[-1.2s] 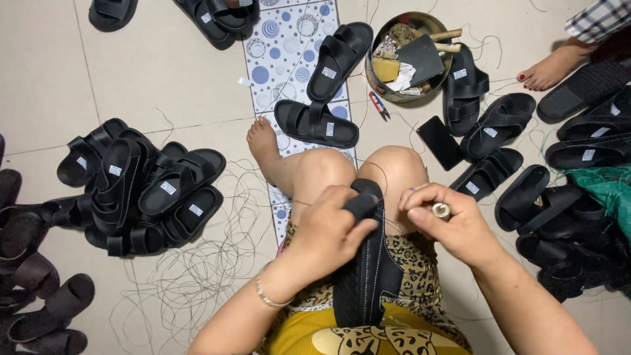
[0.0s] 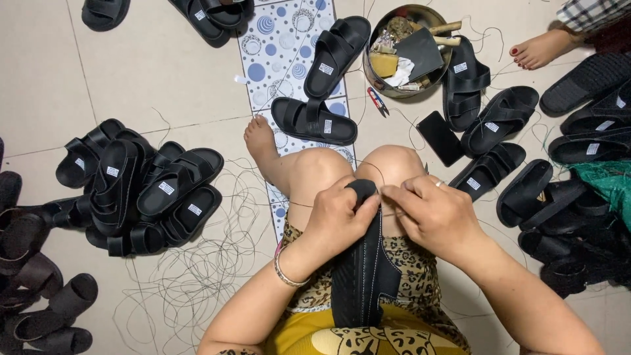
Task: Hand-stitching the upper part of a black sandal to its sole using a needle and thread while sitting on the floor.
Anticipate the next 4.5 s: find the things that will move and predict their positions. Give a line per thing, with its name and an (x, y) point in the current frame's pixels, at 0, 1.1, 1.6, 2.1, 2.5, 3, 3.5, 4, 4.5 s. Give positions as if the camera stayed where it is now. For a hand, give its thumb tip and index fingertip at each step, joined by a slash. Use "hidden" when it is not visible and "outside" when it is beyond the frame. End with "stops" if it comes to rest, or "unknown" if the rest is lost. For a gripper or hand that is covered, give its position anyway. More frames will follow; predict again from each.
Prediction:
black sandal with white stitching: (361, 258) (366, 252) (357, 251) (357, 251) (357, 251) (357, 251) (357, 251) (358, 266) (351, 275)
red-handled thread snips: hidden (430, 171) (430, 171) (430, 171) (430, 170) (446, 173) (496, 210) (411, 253) (367, 237)
wooden-handled stitching awl: hidden (414, 219) (443, 222) (439, 216) (438, 213) (437, 210) (464, 232) (413, 248) (393, 222)
thin dark sewing thread: (377, 176) (354, 158) (333, 199) (321, 197) (320, 202) (321, 199) (330, 192) (297, 186) hidden
left hand: (378, 196)/(359, 209) (336, 94)/(348, 94) (271, 106)/(279, 116) (288, 182)/(292, 180) (285, 185)/(281, 183) (295, 179)/(283, 194) (308, 191)/(310, 185) (369, 194)/(359, 195) (355, 189)/(354, 196)
right hand: (397, 198)/(390, 195) (383, 212)/(377, 226) (435, 181)/(422, 187) (440, 182)/(435, 181) (427, 190)/(431, 181) (434, 186)/(436, 182) (472, 208)/(456, 177) (415, 222)/(398, 208) (366, 218)/(373, 203)

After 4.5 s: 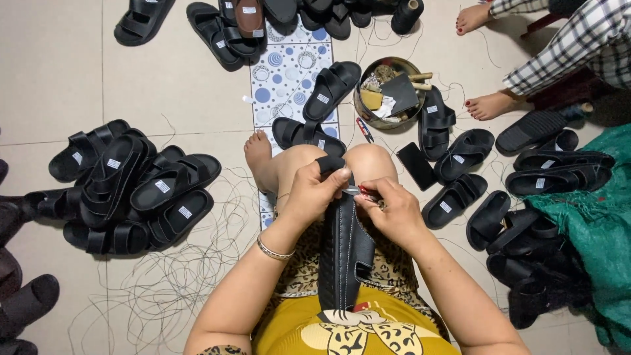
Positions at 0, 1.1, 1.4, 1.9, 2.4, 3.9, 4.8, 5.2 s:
black sandal with white stitching: (342, 248) (345, 241) (346, 243) (349, 240) (347, 239) (166, 180) (163, 93) (163, 93)
red-handled thread snips: (362, 191) (382, 186) (378, 185) (376, 179) (350, 183) (400, 189) (423, 205) (404, 183)
wooden-handled stitching awl: (380, 204) (383, 201) (386, 205) (388, 203) hidden (416, 230) hidden hidden
left hand: (350, 169)/(348, 176) (335, 191)/(314, 208) (339, 193)/(319, 211) (339, 192)/(320, 212) (314, 173)/(325, 180) (154, 223)/(163, 213) (301, 194)/(310, 201) (274, 194)/(287, 206)
right hand: (356, 201)/(363, 187) (363, 195)/(368, 182) (367, 193)/(372, 180) (368, 192)/(373, 181) (358, 185)/(363, 178) (411, 189)/(409, 189) (423, 206)/(416, 210) (397, 193)/(402, 194)

